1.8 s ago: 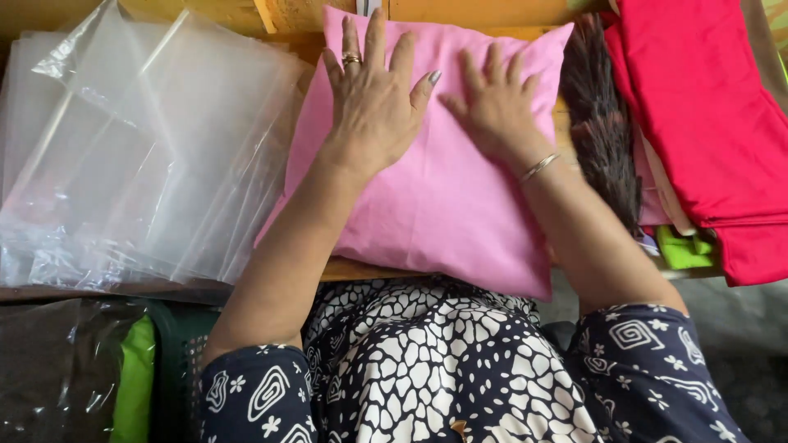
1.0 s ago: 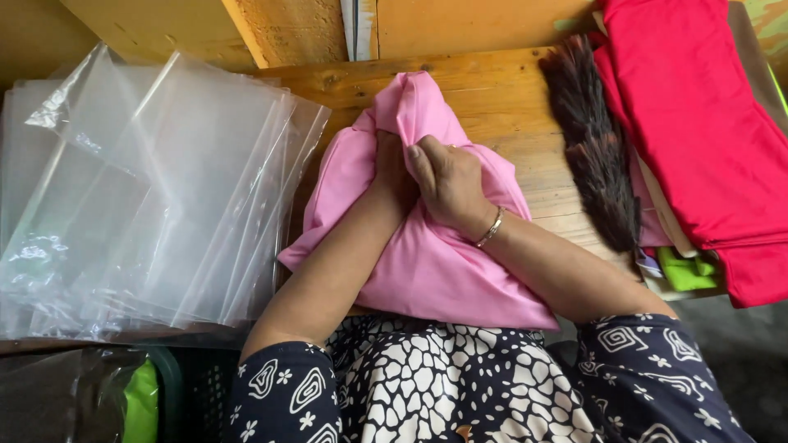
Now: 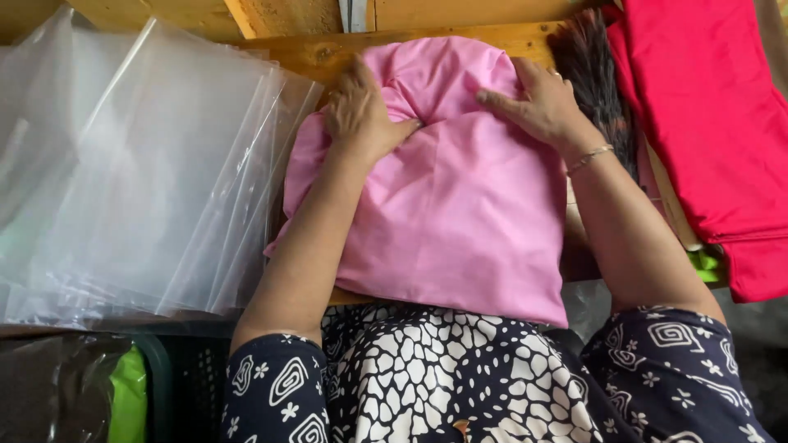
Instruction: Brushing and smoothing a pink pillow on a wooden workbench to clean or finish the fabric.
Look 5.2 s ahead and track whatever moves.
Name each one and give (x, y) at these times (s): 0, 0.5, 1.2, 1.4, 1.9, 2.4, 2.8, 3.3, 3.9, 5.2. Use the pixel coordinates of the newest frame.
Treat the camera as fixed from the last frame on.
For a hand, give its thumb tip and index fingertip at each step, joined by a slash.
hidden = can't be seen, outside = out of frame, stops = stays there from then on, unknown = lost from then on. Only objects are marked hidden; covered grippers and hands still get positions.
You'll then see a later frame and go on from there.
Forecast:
pink pillow: (431, 178) (590, 57) (453, 142) (462, 156) (443, 180) (443, 190) (441, 191) (439, 184) (437, 181) (442, 132)
left hand: (422, 125)/(360, 60) (400, 100)/(369, 100) (444, 122)/(406, 78) (426, 144)/(412, 127) (467, 71)/(428, 41) (466, 104)/(432, 67) (466, 101)/(442, 81) (440, 77)/(403, 40) (437, 78)/(395, 34) (385, 183)/(399, 188)
right hand: (482, 102)/(516, 89) (639, 70)/(661, 70) (466, 157)/(500, 109) (499, 138)/(518, 105) (480, 69)/(504, 39) (471, 95)/(495, 56) (473, 84)/(493, 51) (510, 70)/(536, 53) (527, 64)/(535, 63) (583, 81)/(612, 113)

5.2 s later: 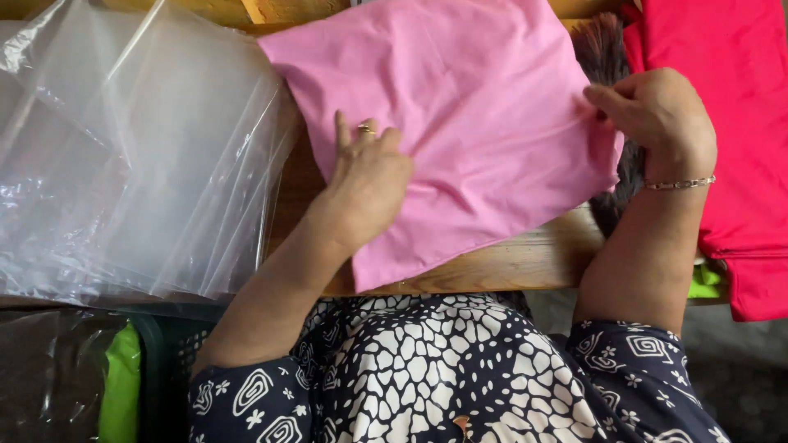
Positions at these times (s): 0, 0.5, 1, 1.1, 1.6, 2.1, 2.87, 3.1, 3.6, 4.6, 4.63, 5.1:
pink pillow: (446, 129) (461, 147) (437, 137) (438, 135) (440, 147) (429, 138) (427, 146) (436, 143) (445, 138) (449, 144) (453, 145) (440, 151)
dark feather duster: (606, 74) (606, 74) (606, 74) (606, 74) (606, 74) (606, 74) (606, 74) (606, 74) (602, 136) (613, 62) (610, 61) (558, 64)
left hand: (384, 178)/(398, 184) (470, 184)/(437, 107) (442, 115)/(404, 70) (444, 120)/(412, 71) (420, 122)/(429, 106) (440, 113)/(415, 60) (441, 125)/(404, 57) (434, 122)/(424, 72) (469, 206)/(496, 174) (426, 121)/(406, 77) (426, 120)/(406, 76) (427, 109)/(372, 57)
right hand: (596, 86)/(623, 121) (540, 144)/(538, 152) (446, 130)/(458, 81) (464, 106)/(481, 60) (477, 112)/(503, 114) (424, 150)/(437, 78) (440, 117)/(463, 130) (571, 70)/(564, 64) (595, 198)/(626, 194) (643, 139)/(643, 99) (638, 131)/(642, 87) (607, 131)/(593, 114)

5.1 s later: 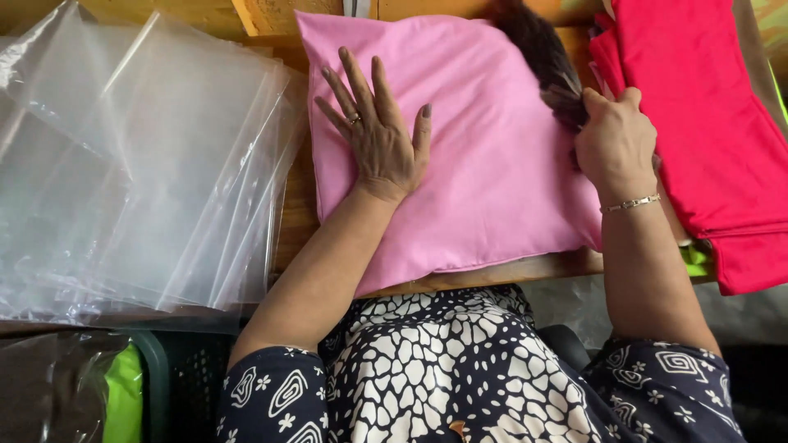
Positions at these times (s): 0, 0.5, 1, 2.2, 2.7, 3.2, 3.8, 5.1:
pink pillow: (449, 148) (449, 148) (449, 148) (448, 162) (439, 171) (435, 168) (437, 170) (534, 27)
dark feather duster: (547, 64) (502, 71) (450, 144) (539, 138) (433, 193) (403, 116) (496, 47) (607, 121)
left hand: (429, 109)/(375, 60) (432, 122)/(385, 58) (429, 121)/(384, 56) (464, 193)/(425, 138) (540, 266)/(544, 199) (534, 252)/(515, 217) (535, 250)/(537, 191) (368, 24)/(354, 49)
right hand: (595, 123)/(581, 109) (554, 152)/(540, 116) (515, 204)/(505, 171) (559, 227)/(561, 183) (546, 207)/(527, 188) (502, 147)/(476, 129) (552, 127)/(546, 113) (720, 66)/(733, 43)

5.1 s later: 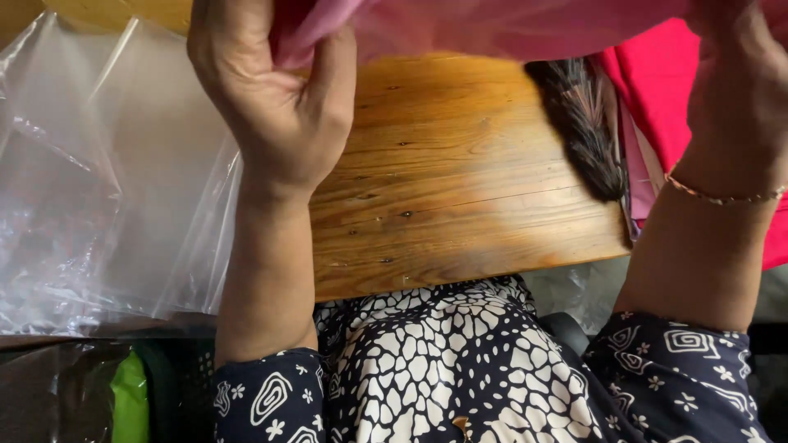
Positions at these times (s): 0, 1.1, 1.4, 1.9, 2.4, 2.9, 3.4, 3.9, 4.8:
pink pillow: (505, 18) (449, 164) (448, 161) (446, 150) (432, 158) (444, 153) (438, 156) (439, 152) (433, 161)
dark feather duster: (576, 117) (678, 60) (477, 106) (489, 77) (482, 76) (484, 77) (524, 68) (445, 93) (518, 66)
left hand: (324, 29)/(310, 57) (465, 197)/(443, 135) (469, 206)/(434, 174) (461, 218)/(438, 176) (448, 239)/(401, 195) (444, 227)/(410, 225) (462, 190)/(438, 159) (492, 182)/(469, 165) (495, 187)/(467, 145)
right hand: (711, 44)/(725, 19) (690, 120)/(709, 73) (562, 150)/(549, 124) (544, 148)/(537, 120) (543, 150)/(537, 122) (544, 149)/(538, 122) (573, 140)/(568, 106) (524, 158)/(513, 133) (579, 137)/(570, 119)

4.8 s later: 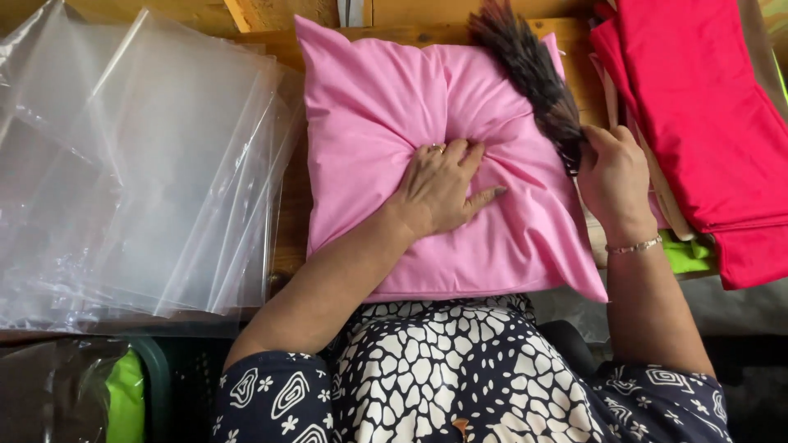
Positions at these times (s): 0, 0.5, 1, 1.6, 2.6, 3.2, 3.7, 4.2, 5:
dark feather duster: (532, 76) (521, 81) (512, 73) (528, 68) (544, 88) (599, 87) (598, 113) stops
left hand: (504, 194)/(477, 152) (505, 209)/(487, 164) (495, 178)/(482, 145) (450, 148)/(421, 101) (456, 146)/(426, 101) (458, 145)/(427, 98) (459, 166)/(447, 118) (476, 229)/(451, 176) (433, 246)/(400, 196)
right hand: (586, 149)/(578, 130) (584, 150)/(576, 129) (573, 132)/(565, 117) (577, 148)/(576, 126) (601, 158)/(593, 139) (603, 155)/(620, 134) (486, 200)/(504, 145) (490, 196)/(517, 138) (465, 232)/(477, 173)

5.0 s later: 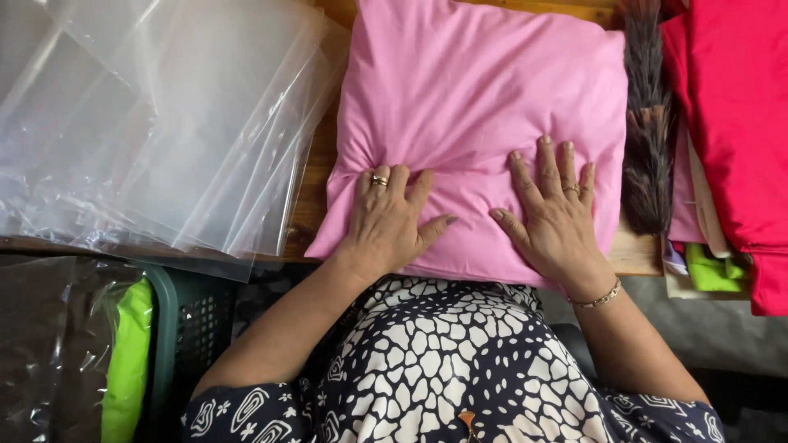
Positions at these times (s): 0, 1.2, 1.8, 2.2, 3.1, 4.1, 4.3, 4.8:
pink pillow: (478, 145) (476, 132) (475, 132) (472, 133) (475, 132) (516, 154) (510, 151) (503, 153)
left hand: (454, 221)/(429, 167) (478, 116)/(462, 54) (470, 107)/(460, 51) (474, 103)/(460, 50) (457, 156)/(433, 39) (447, 71)/(441, 41) (440, 84)/(415, 44) (482, 97)/(460, 80)
right hand: (489, 212)/(511, 154) (457, 92)/(461, 47) (467, 94)/(476, 50) (553, 45)/(569, 27) (553, 107)/(578, 105) (522, 151)/(507, 135) (534, 92)/(549, 91) (531, 71)/(537, 63)

